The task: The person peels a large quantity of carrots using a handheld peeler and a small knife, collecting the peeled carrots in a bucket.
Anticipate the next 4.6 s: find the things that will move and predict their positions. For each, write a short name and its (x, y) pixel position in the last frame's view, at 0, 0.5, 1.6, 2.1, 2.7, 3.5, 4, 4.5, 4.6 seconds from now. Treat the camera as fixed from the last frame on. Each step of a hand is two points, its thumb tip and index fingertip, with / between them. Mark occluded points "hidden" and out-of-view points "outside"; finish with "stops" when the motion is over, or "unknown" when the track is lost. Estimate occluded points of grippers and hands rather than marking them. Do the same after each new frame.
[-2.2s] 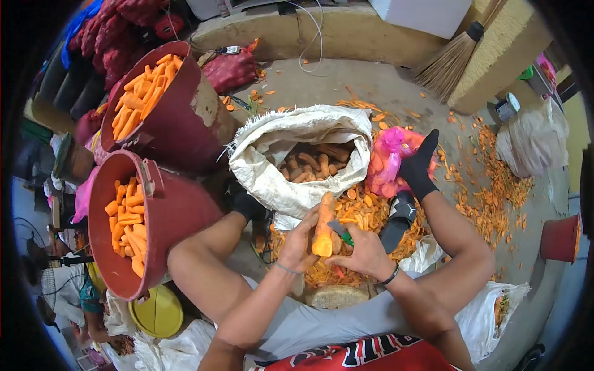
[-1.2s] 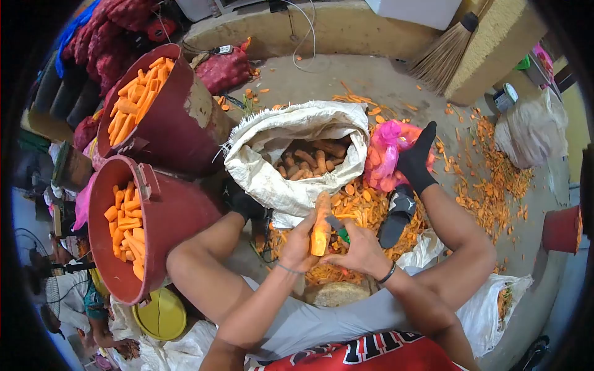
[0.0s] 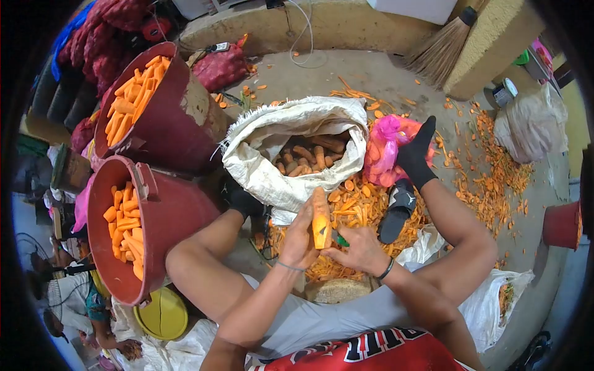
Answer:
long carrot: (321, 219) (321, 219) (321, 238) (302, 225) (301, 227) (317, 236) (317, 248) (316, 241) (316, 238)
green-handled knife: (338, 237) (338, 247) (356, 264) (341, 261) (377, 211) (356, 240) (380, 207) (389, 206) (368, 230)
orange plastic peeler: hidden hidden hidden (318, 259) (345, 221) (329, 248) (355, 211) (363, 208) (344, 233)
left hand: (308, 203)/(322, 195) (310, 206)/(317, 194) (327, 239)/(324, 223) (288, 205)/(303, 193) (292, 207)/(306, 200) (316, 216)/(330, 212) (317, 221)/(326, 215) (317, 218)/(329, 211) (317, 217)/(329, 210)
right hand: (324, 254)/(343, 240) (325, 255)/(345, 252) (336, 234)/(338, 248) (326, 249)/(322, 250) (361, 212)/(358, 204) (335, 247)/(348, 216) (349, 221)/(369, 191) (352, 220)/(374, 191) (341, 235)/(361, 203)

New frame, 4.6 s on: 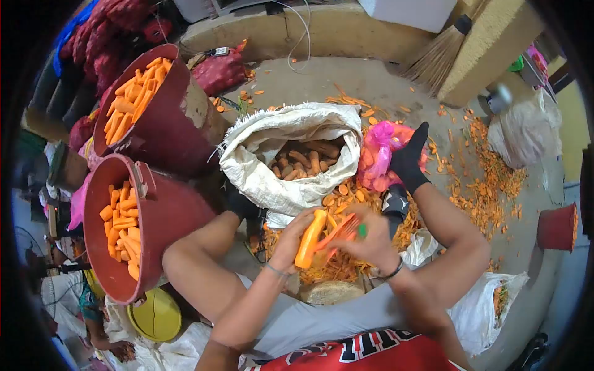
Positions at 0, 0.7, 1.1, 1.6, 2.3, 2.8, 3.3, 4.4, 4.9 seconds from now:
long carrot: (311, 238) (311, 239) (312, 242) (311, 252) (310, 253) (310, 247) (310, 245) (318, 229) (320, 231)
green-handled knife: (361, 230) (360, 229) (357, 236) (382, 199) (376, 208) (380, 210) (352, 239) (351, 223) (340, 231)
orange plastic peeler: (339, 232) (339, 231) (335, 237) (361, 199) (353, 210) (356, 210) (333, 239) (336, 237) (330, 248)
left hand: (312, 218)/(323, 211) (312, 214)/(324, 209) (314, 217)/(326, 215) (314, 226)/(325, 225) (314, 227)/(325, 225) (313, 221)/(324, 218) (312, 218)/(324, 219) (318, 228)/(328, 215) (331, 233)/(331, 226)
right hand: (335, 235)/(355, 204) (333, 244)/(349, 213) (331, 245)/(345, 212) (355, 207)/(376, 183) (349, 215)/(369, 192) (350, 217)/(371, 193) (332, 239)/(352, 208) (346, 225)/(345, 216) (340, 234)/(342, 229)

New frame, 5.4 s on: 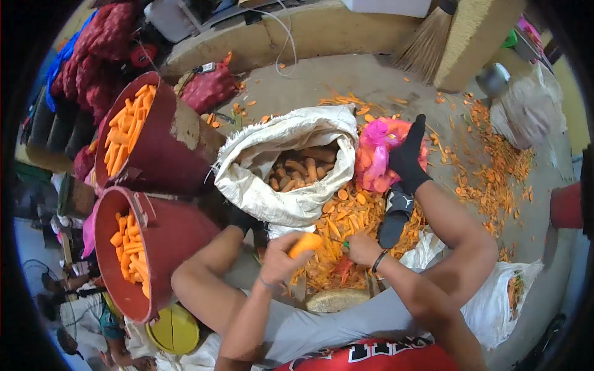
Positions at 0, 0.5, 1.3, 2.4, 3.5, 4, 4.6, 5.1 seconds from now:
small tapered carrot: hidden hidden (303, 175) (281, 262) (312, 243) (303, 244) (310, 232) (303, 213)
green-handled knife: (343, 243) (335, 247) (337, 241) (341, 266) (373, 206) (380, 196) (353, 216) (362, 196)
orange plastic peeler: (343, 268) (335, 265) (337, 258) (328, 288) (348, 209) (349, 203) (328, 232) (330, 203)
left hand: (309, 250)/(308, 238) (212, 167)/(215, 160) (303, 177)/(299, 172) (292, 263)/(299, 259) (308, 218)/(324, 217) (299, 222)/(317, 221) (307, 203)/(327, 201) (301, 186)/(319, 184)
right hand: (346, 251)/(350, 247) (335, 253)/(340, 246) (338, 246)/(341, 239) (322, 282)/(335, 261) (344, 214)/(363, 186) (339, 212)/(360, 180) (324, 246)/(335, 200) (326, 218)/(338, 173)

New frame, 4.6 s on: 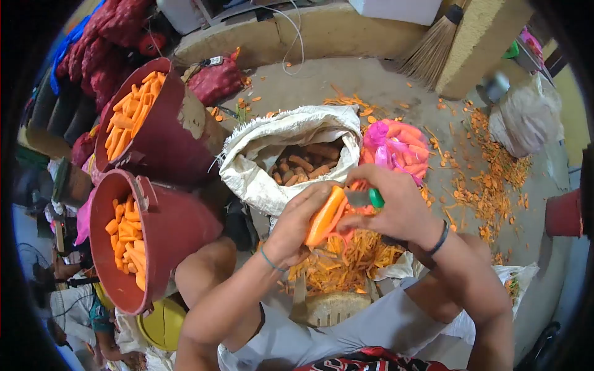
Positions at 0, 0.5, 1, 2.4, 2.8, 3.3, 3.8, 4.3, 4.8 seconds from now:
small tapered carrot: (325, 215) (317, 197) (331, 201) (324, 187) (327, 185) (333, 190) (330, 178) (333, 181) (337, 185)
green-handled knife: (370, 198) (377, 180) (392, 157) (383, 171) (369, 184) (404, 135) (380, 164) (361, 171) (362, 185)
orange plastic peeler: (345, 213) (346, 186) (362, 164) (353, 172) (346, 181) (376, 147) (358, 181) (323, 174) (277, 164)
left hand: (324, 186)/(342, 186) (317, 170)/(333, 170) (331, 171)/(343, 175) (324, 156)/(337, 161) (325, 157)/(338, 162) (332, 172)/(328, 150) (333, 181)/(342, 162) (340, 191)/(341, 164) (344, 195)/(343, 169)
right hand: (341, 227)/(353, 182) (341, 202)/(355, 158) (357, 170)/(374, 139) (346, 184)/(363, 146) (342, 188)/(359, 147) (384, 138)/(393, 122) (365, 170)/(370, 164) (344, 193)/(356, 180) (344, 194)/(357, 195)

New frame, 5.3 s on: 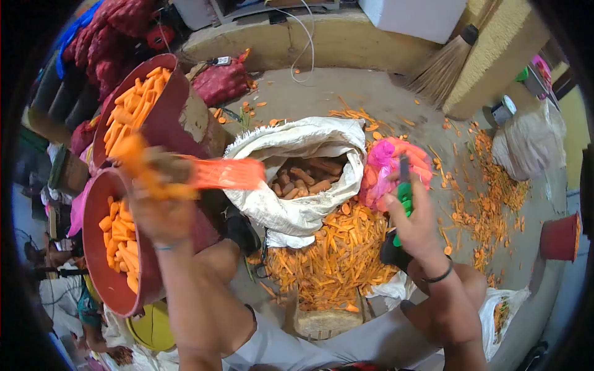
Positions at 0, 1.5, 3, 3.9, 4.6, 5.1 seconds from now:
thick carrot: hidden hidden (354, 243) (342, 231) (337, 226) (338, 235)
green-handled knife: (405, 192) (450, 196) (373, 230) (397, 217) (384, 233) (398, 208)
orange plastic peeler: (223, 174) (412, 199) (369, 248) (370, 220) (363, 230) (370, 214)
left hand: (129, 181)/(149, 147) (313, 174)/(319, 155) (364, 254)/(360, 230) (346, 205)/(356, 198) (341, 198)/(351, 194) (344, 208)/(358, 202)
right hand: (386, 197)/(390, 181) (437, 195)/(433, 184) (371, 240)/(378, 232) (365, 229)/(386, 193) (363, 231)/(383, 195) (364, 219)/(386, 185)

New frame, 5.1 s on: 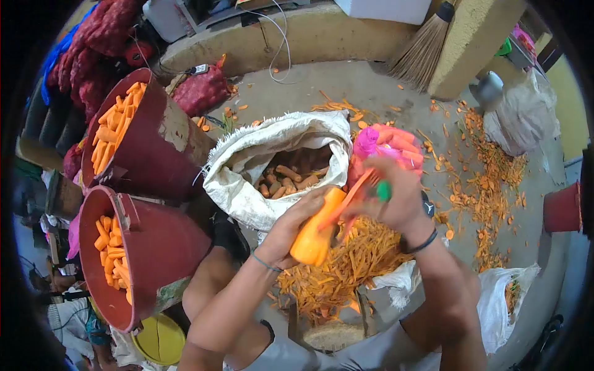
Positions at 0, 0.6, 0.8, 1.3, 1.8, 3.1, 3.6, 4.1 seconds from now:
thick carrot: (318, 227) (314, 223) (318, 235) (316, 232) (315, 220) (321, 222) (315, 213) (320, 218)
green-handled knife: (381, 191) (392, 182) (398, 170) (416, 163) (364, 225) (420, 162) (390, 192) (398, 187)
orange plastic peeler: (351, 201) (361, 191) (365, 181) (383, 169) (342, 220) (388, 169) (360, 210) (366, 198)
left hand: (320, 197)/(337, 190) (315, 194)/(334, 193) (321, 204)/(337, 202) (315, 201)/(333, 198) (313, 193)/(329, 191) (319, 197)/(325, 184) (309, 190)/(317, 180) (315, 192)/(326, 181)
right hand: (345, 207)/(365, 167) (352, 197)/(375, 152) (358, 192)/(383, 151) (370, 177)/(398, 140) (336, 233)/(352, 190) (382, 177)/(399, 146) (355, 220)/(368, 180) (355, 211)/(376, 171)

